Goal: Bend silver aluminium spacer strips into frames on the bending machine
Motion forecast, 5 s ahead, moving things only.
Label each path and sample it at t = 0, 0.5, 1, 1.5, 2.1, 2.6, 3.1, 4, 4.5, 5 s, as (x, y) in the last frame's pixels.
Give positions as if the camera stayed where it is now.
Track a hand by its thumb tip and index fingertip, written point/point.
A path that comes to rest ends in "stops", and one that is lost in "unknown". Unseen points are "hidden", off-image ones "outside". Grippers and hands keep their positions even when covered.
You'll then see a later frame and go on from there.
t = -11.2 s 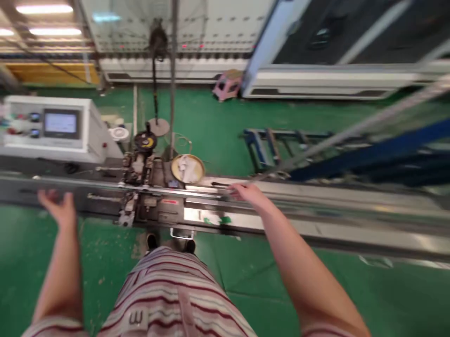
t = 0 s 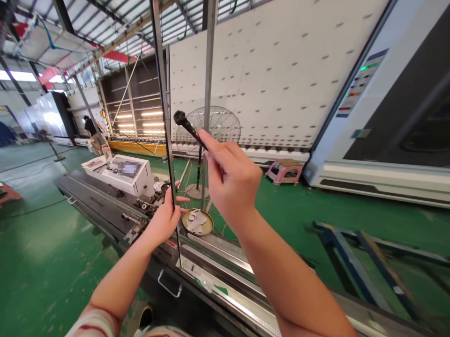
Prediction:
silver aluminium spacer frame: (172, 178) (168, 177) (164, 171) (154, 162) (155, 158) (155, 159) (154, 161) (155, 154) stops
black stick tool with sealant blob: (197, 137) (198, 147) (199, 157) (191, 159) (194, 158) (194, 159) (194, 159) (186, 148) (181, 148) (178, 145)
left hand: (181, 206)/(178, 184) (175, 211)/(172, 187) (182, 218)/(171, 186) (146, 138)/(144, 117) (149, 132)/(146, 111) (150, 136)/(147, 112) (139, 127)/(143, 107) (139, 127)/(135, 111) (141, 125)/(138, 111) (142, 127)/(136, 112)

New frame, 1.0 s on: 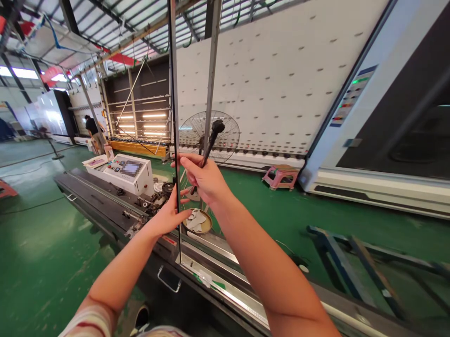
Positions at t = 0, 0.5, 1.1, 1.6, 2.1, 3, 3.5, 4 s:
silver aluminium spacer frame: (176, 164) (172, 152) (172, 149) (172, 151) (171, 152) (171, 147) stops
black stick tool with sealant blob: (208, 153) (201, 154) (203, 154) (203, 154) (204, 154) (196, 144) (192, 144) (190, 141)
left hand: (190, 208)/(180, 180) (168, 130)/(166, 112) (169, 125)/(167, 107) (170, 129)/(167, 109) (162, 120)/(165, 104) (161, 121)/(155, 108) stops
right hand: (175, 159)/(173, 157) (170, 162)/(169, 161) (170, 163)/(170, 162) (170, 165)/(171, 164) (169, 167)/(171, 166) (199, 150)/(191, 149) (194, 148)/(182, 153) (189, 147)/(185, 152)

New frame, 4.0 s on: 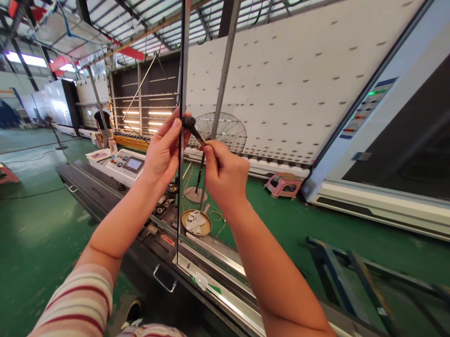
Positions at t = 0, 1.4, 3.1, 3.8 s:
left hand: (176, 117)/(168, 103) (170, 116)/(173, 103) (175, 118)/(187, 110) unknown
right hand: (202, 146)/(196, 151) (215, 173)/(212, 168) (187, 151)/(188, 120) (224, 230)/(220, 215)

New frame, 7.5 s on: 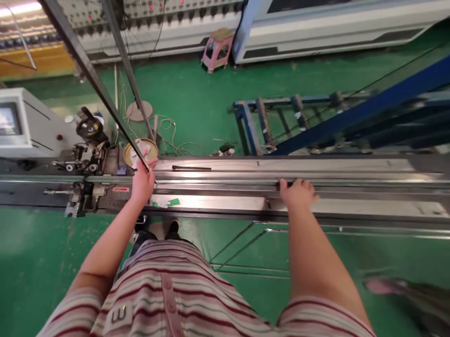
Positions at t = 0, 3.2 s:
silver aluminium spacer frame: (148, 172) (56, 173)
left hand: (152, 169)/(145, 151) (11, 236)/(7, 233)
right hand: (283, 181)/(297, 179) (49, 177)/(52, 179)

